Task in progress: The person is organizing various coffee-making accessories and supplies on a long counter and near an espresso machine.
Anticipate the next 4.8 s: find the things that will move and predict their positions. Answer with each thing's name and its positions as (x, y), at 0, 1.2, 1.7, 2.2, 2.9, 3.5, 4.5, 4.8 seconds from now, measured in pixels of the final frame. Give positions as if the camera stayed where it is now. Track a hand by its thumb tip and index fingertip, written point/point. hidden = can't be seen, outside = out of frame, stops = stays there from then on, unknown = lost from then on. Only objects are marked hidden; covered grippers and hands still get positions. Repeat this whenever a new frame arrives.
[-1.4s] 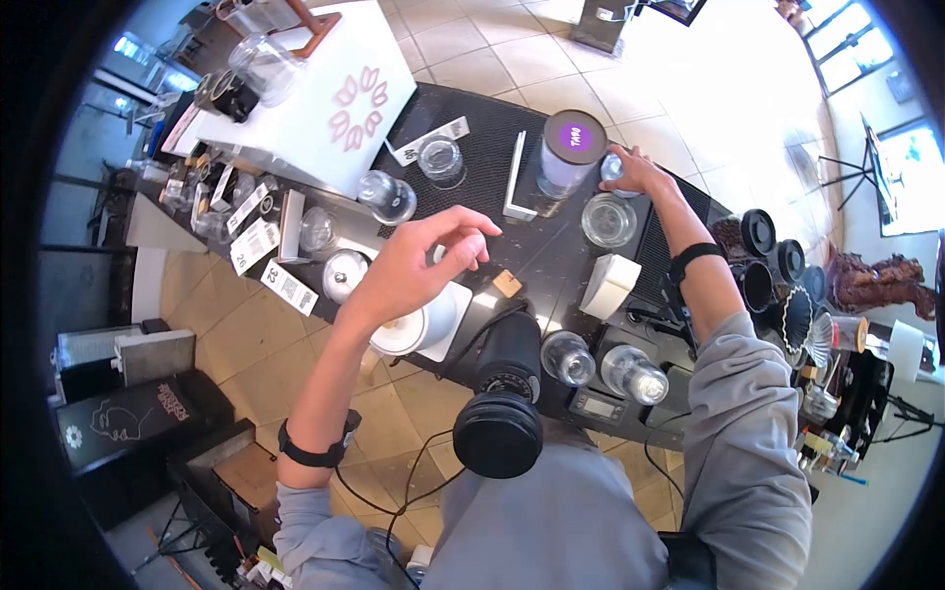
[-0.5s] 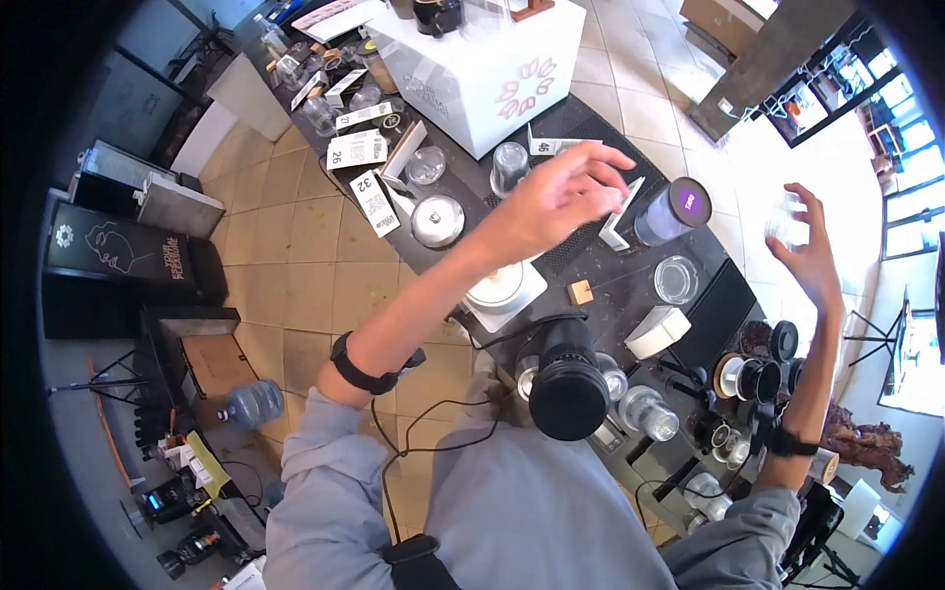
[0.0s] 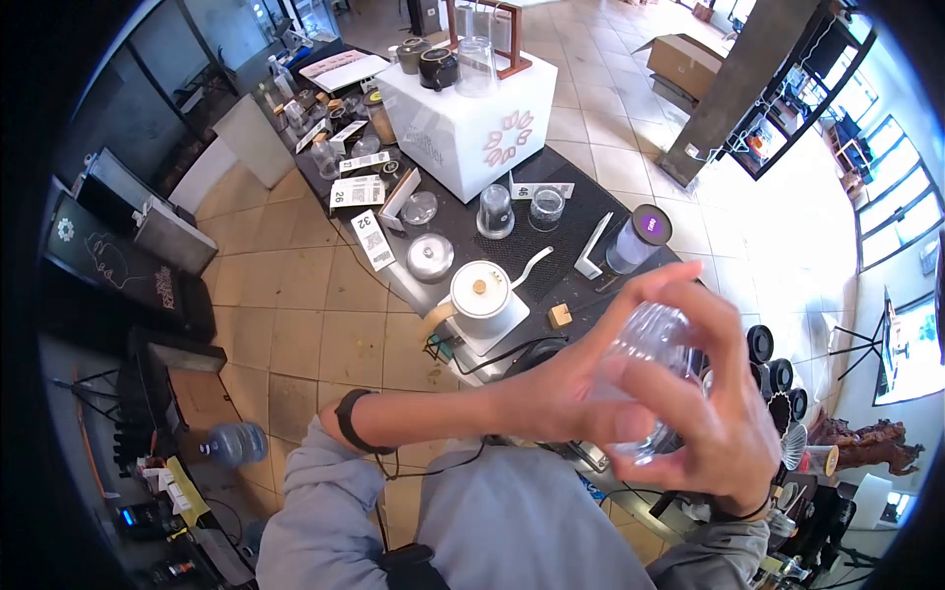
stack of clear plastic dome lids: (650, 381) (241, 420) (254, 323) (272, 204) (299, 144) (312, 135) (317, 207) (308, 310)
clear plastic dome lid: (419, 208) (419, 208) (419, 208) (419, 208) (423, 195) (314, 137) hidden hidden
left hand: (636, 431)/(687, 265) (231, 406)/(262, 394) (243, 311)/(275, 303) (259, 192)/(294, 191) (291, 133)/(324, 139) (300, 134)/(343, 136) (313, 194)/(356, 222) (287, 297)/(352, 319)
right hand: (621, 437)/(619, 362) (229, 445)/(220, 392) (245, 331)/(253, 291) (415, 232)/(409, 188) (407, 212)/(432, 182) (287, 143)/(326, 122) (283, 208)/(338, 190) (277, 307)/(331, 305)

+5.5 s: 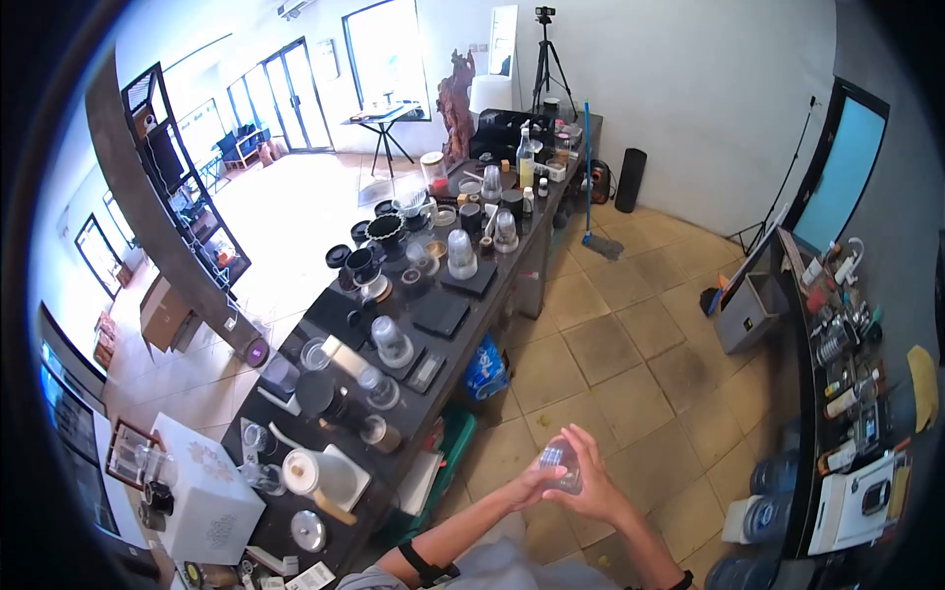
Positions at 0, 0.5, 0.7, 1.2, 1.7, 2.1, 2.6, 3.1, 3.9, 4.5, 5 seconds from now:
stack of clear plastic dome lids: (560, 465) (578, 327) (587, 294) (618, 209) (600, 165) (575, 144) (556, 127) (548, 110) (500, 107) (484, 134) (487, 135)
left hand: (562, 469)/(569, 444) (577, 324)/(588, 324) (585, 289)/(593, 295) (605, 198)/(614, 206) (601, 162)/(597, 169) (575, 139)/(575, 150) (562, 123)/(551, 134) (556, 105)/(541, 114) (518, 109)/(503, 114) (489, 131)/(483, 133) (479, 130)/(475, 133)
right hand: (541, 496)/(571, 428) (585, 349)/(569, 295) (592, 308)/(579, 267) (623, 219)/(614, 192) (605, 172)/(597, 152) (582, 151)/(569, 134) (568, 133)/(553, 119) (560, 118)/(547, 103) (502, 114)/(495, 101) (487, 141)/(479, 129) (488, 141)/(483, 128)

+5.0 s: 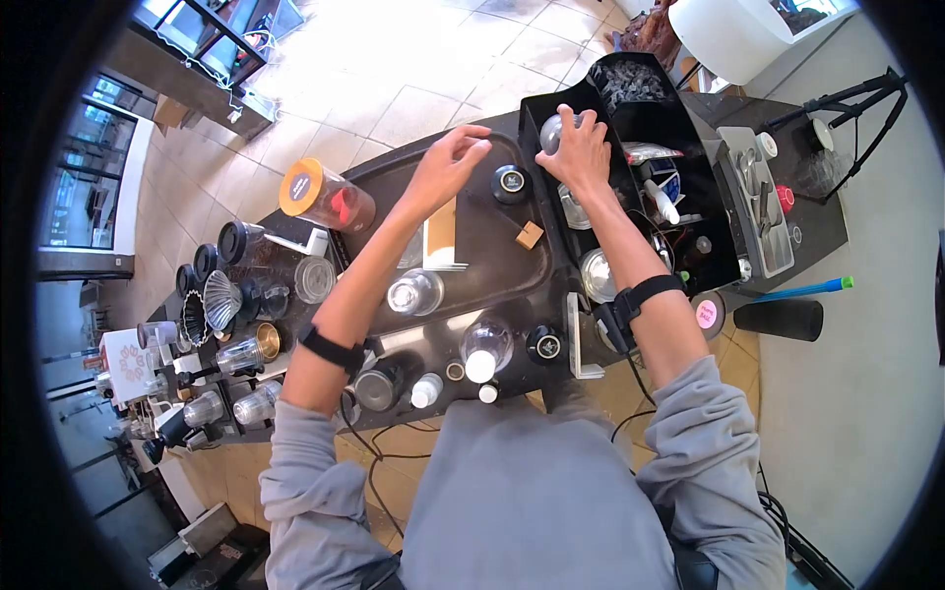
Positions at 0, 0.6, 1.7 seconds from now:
left hand: (485, 145)/(488, 135) (562, 139)/(556, 112) (576, 125)/(578, 113)
right hand: (545, 155)/(565, 111) (550, 152)/(574, 110) (563, 159)/(593, 104)

